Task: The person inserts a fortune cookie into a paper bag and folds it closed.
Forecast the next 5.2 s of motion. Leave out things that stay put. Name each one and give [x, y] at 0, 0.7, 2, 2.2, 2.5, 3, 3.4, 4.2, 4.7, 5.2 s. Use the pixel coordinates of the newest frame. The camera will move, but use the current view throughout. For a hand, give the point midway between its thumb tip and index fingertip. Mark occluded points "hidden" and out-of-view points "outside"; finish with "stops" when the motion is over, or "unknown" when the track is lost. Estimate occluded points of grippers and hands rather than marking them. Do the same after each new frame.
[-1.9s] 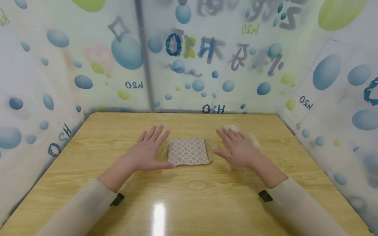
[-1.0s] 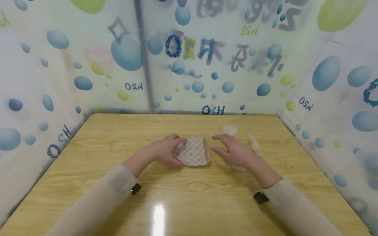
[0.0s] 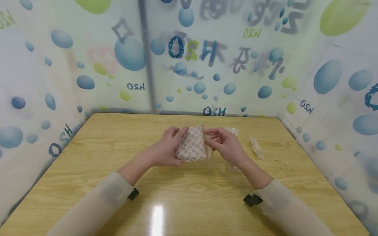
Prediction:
patterned brown paper bag: [193, 144] [195, 149] [193, 143] [192, 140] [193, 142] [190, 141] [194, 144] [186, 141] stops
left hand: [181, 144] [183, 148] [181, 145] [180, 143] [182, 143] [179, 143] [182, 145] [173, 144] stops
right hand: [203, 137] [202, 135] [204, 139] [202, 139] [195, 143] [201, 136] [208, 139] [252, 136] [250, 145] [249, 145]

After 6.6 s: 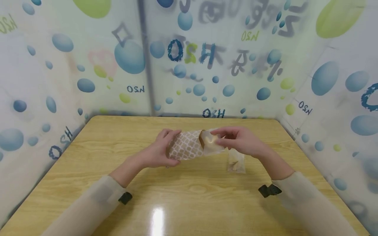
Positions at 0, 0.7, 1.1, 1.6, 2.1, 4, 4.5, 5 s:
fortune cookie in clear wrapper: [213, 141] [210, 141] [206, 139] [205, 139] hidden hidden hidden hidden
fortune cookie in clear wrapper: [236, 162] [236, 162] [236, 162] [236, 162] [236, 162] [231, 154] [223, 143] [212, 143]
right hand: [211, 137] [206, 139] [211, 135] [207, 138] [212, 138] [229, 151] [223, 140] [212, 138]

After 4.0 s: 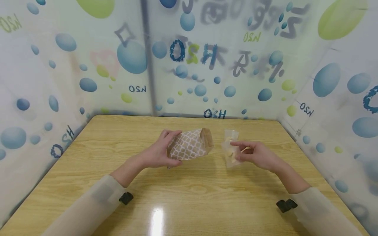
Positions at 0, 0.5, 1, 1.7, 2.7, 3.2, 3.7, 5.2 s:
fortune cookie in clear wrapper: [232, 154] [225, 144] [214, 143] [211, 143] [208, 139] hidden hidden hidden
right hand: [230, 151] [225, 140] [214, 138] [206, 138] [208, 137] [206, 137] [222, 134] [225, 140]

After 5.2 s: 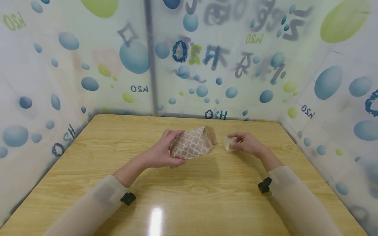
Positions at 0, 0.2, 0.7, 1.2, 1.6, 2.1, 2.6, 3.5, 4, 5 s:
patterned brown paper bag: [193, 143] [193, 143] [192, 143] [193, 143] [192, 145] [191, 149] [195, 148] [193, 144] [194, 144] [197, 137]
fortune cookie in clear wrapper: [231, 144] [229, 142] [230, 142] [228, 136] [222, 141] [217, 144] [215, 145] [212, 140] hidden hidden
right hand: [226, 141] [226, 139] [228, 138] [228, 133] [221, 137] [215, 138] [209, 140] [213, 135] [207, 138] [204, 137]

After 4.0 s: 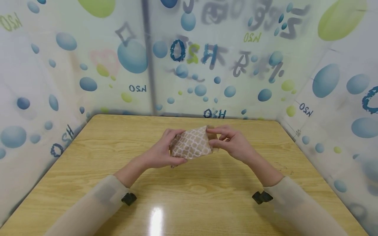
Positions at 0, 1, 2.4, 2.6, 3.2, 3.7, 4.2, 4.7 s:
patterned brown paper bag: [193, 144] [195, 136] [196, 150] [196, 150] [196, 151] [196, 150] [197, 155] [196, 157]
left hand: [183, 146] [184, 141] [188, 144] [188, 146] [187, 146] [186, 137] [186, 143] [187, 141]
right hand: [206, 137] [202, 136] [206, 140] [204, 145] [202, 150] [204, 141] [205, 144] [204, 149]

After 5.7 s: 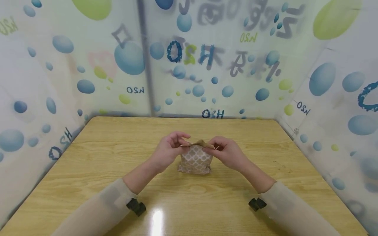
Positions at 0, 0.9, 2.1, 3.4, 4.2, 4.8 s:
left hand: [186, 143] [184, 145] [193, 147] [186, 147] [183, 144] [180, 141]

